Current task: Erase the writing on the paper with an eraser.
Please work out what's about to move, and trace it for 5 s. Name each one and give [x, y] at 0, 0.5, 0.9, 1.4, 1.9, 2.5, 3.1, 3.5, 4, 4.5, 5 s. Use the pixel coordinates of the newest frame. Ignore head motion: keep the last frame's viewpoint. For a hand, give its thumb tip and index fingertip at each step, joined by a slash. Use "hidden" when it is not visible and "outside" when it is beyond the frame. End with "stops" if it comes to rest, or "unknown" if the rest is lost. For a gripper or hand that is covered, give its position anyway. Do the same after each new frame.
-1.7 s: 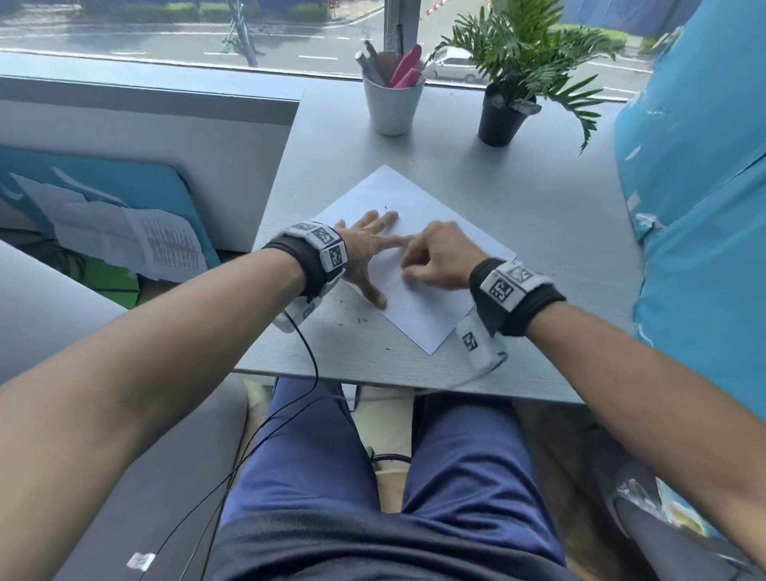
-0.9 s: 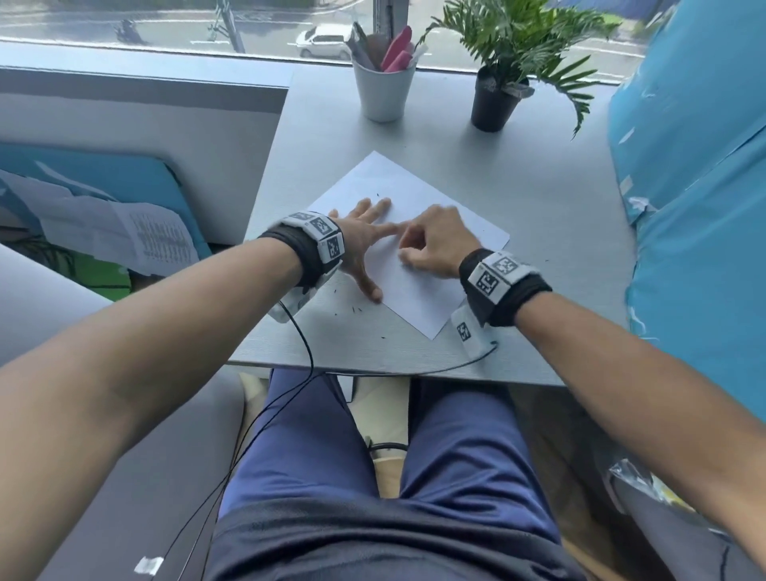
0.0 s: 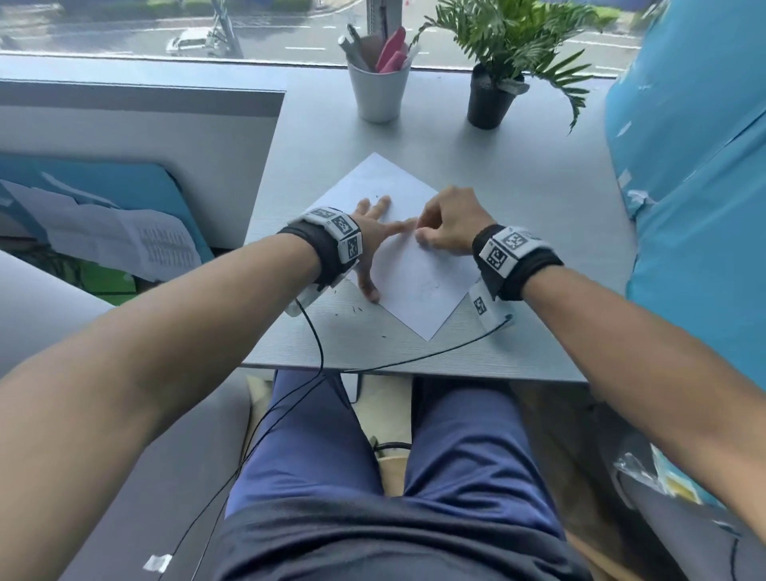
left hand: [372, 305]/[412, 219] [375, 306]/[413, 215] [375, 306]/[414, 215] [373, 306]/[417, 218] [371, 306]/[418, 219] [375, 308]/[419, 217] [374, 308]/[421, 220] [394, 277]/[398, 214] [388, 300]/[383, 239] [390, 303]/[382, 223] [390, 304]/[376, 219]
right hand: [420, 235]/[420, 234] [389, 291]/[390, 291] [400, 277]/[399, 276] [430, 238]/[431, 240] [408, 285]/[407, 287] [421, 263]/[423, 269] [446, 236]/[446, 238] [466, 249]/[470, 246] [466, 251]/[470, 247] [400, 255]/[398, 252] [387, 247]/[390, 251]

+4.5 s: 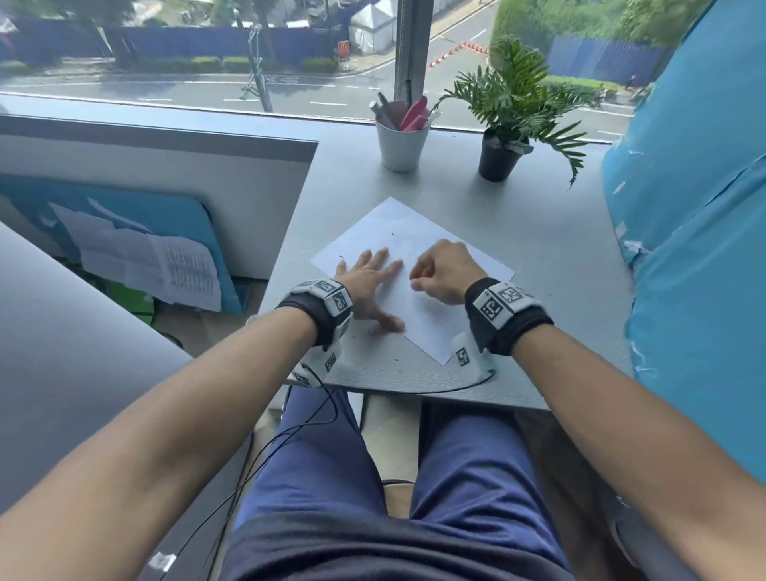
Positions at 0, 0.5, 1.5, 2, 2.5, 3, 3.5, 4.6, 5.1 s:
left hand: [404, 330]/[400, 258] [404, 332]/[394, 254] [416, 326]/[407, 261] [402, 308]/[389, 261] [426, 346]/[444, 271] [414, 339]/[440, 266] [411, 338]/[440, 264] [403, 341]/[448, 268] [401, 344]/[451, 271]
right hand: [415, 287]/[414, 284] [404, 279]/[406, 283] [465, 294]/[465, 291] [465, 287]/[462, 284] [455, 297]/[450, 295] [441, 300]/[439, 299] [428, 326]/[424, 325] [424, 333]/[424, 333] [442, 306]/[441, 306]

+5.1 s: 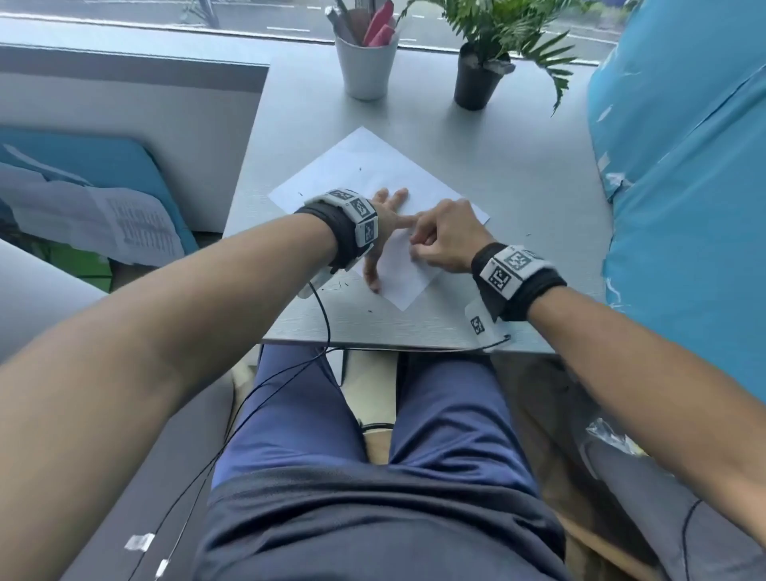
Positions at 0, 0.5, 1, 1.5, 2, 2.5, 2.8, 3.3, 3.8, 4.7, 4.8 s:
left hand: [373, 293]/[425, 212] [372, 292]/[425, 209] [367, 294]/[428, 209] [365, 291]/[427, 211] [384, 284]/[425, 214] [397, 284]/[436, 204] stops
right hand: [416, 250]/[415, 251] [424, 244]/[423, 244] [404, 286]/[403, 287] [439, 235]/[440, 234] [447, 232]/[448, 230] [441, 231]/[438, 231] [448, 224]/[446, 223] [442, 241]/[443, 242] [427, 247]/[426, 248] [416, 236]/[415, 236] [416, 234]/[418, 234]

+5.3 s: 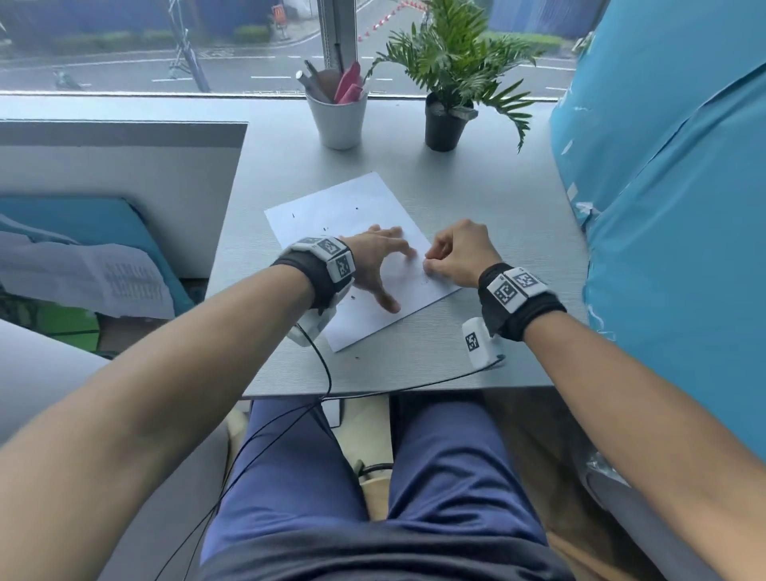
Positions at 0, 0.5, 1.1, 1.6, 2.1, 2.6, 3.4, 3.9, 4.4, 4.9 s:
left hand: [395, 315]/[412, 255] [403, 315]/[421, 246] [402, 318]/[422, 245] [398, 322]/[427, 246] stops
right hand: [428, 268]/[429, 265] [421, 269]/[421, 267] [421, 262]/[423, 266] [418, 285]/[419, 287] [416, 293]/[416, 295] [419, 290]/[420, 291] [422, 293]/[423, 292] [428, 291]/[430, 291] [434, 283]/[435, 283] [441, 276]/[443, 276]

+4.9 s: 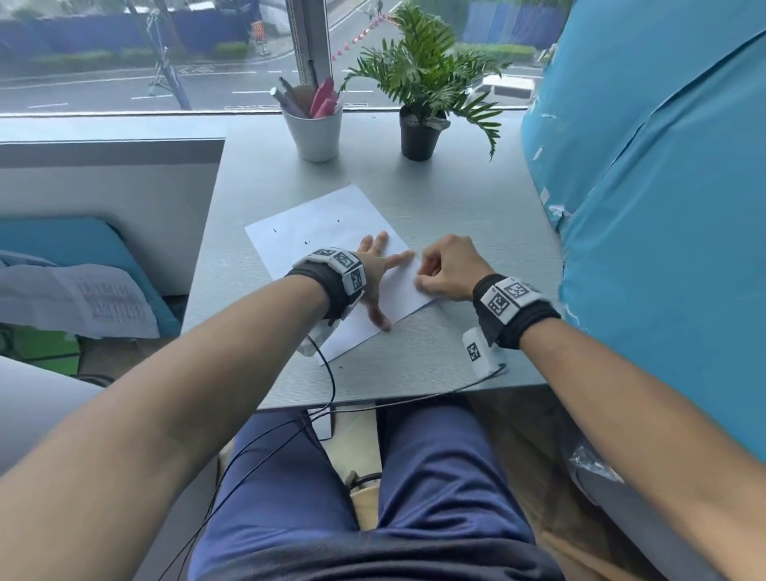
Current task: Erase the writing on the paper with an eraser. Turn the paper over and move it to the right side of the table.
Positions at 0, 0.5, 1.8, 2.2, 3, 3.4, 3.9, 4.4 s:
white sheet of paper: [340, 268] [340, 268] [340, 268] [340, 268] [342, 263] [322, 245] [279, 184] [360, 137]
left hand: [384, 332]/[409, 249] [386, 332]/[407, 248] [312, 239]/[275, 216] [312, 237]/[277, 214] [287, 216]/[274, 210] [248, 218]/[245, 220] [212, 208]/[196, 205] [272, 171]/[262, 178]
right hand: [421, 282]/[423, 282] [428, 281]/[428, 274] [422, 275]/[420, 272] [398, 280]/[400, 278] [390, 281]/[394, 274] [401, 255]/[412, 256] [370, 213]/[374, 202] [461, 139]/[469, 129]

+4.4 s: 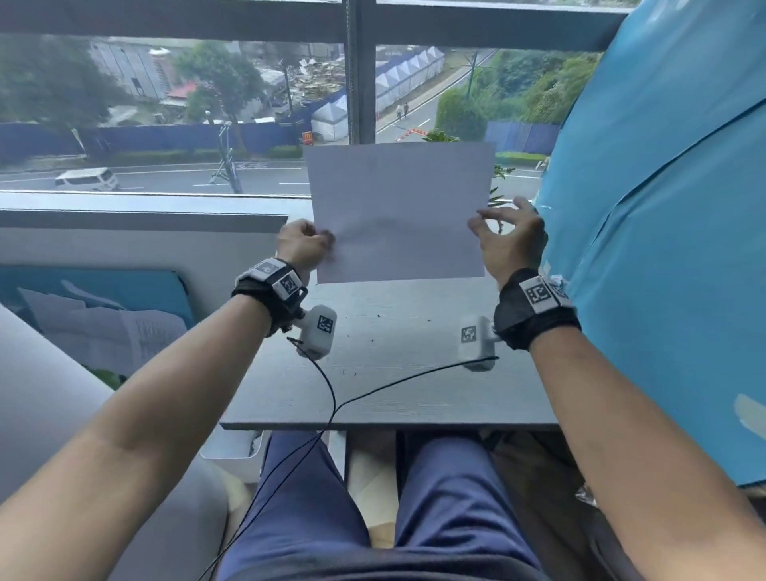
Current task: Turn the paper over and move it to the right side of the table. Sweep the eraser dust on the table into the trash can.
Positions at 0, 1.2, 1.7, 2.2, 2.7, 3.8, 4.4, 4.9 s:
white sheet of paper: [401, 212] [552, 224] [553, 216] [496, 295] [481, 305] [482, 312] stops
left hand: [332, 235]/[325, 239] [477, 353]/[483, 320] [496, 353]/[498, 315] [401, 333]/[395, 300] [447, 364]/[452, 327] [355, 324]/[343, 294] [354, 414]/[385, 377] [329, 379]/[348, 334]
right hand: [473, 217]/[479, 211] [539, 253]/[544, 247] [535, 234]/[538, 227] [528, 299]/[527, 294] [482, 324]/[474, 323] [451, 311]/[470, 287] [375, 255]/[409, 236] [350, 265]/[376, 241]

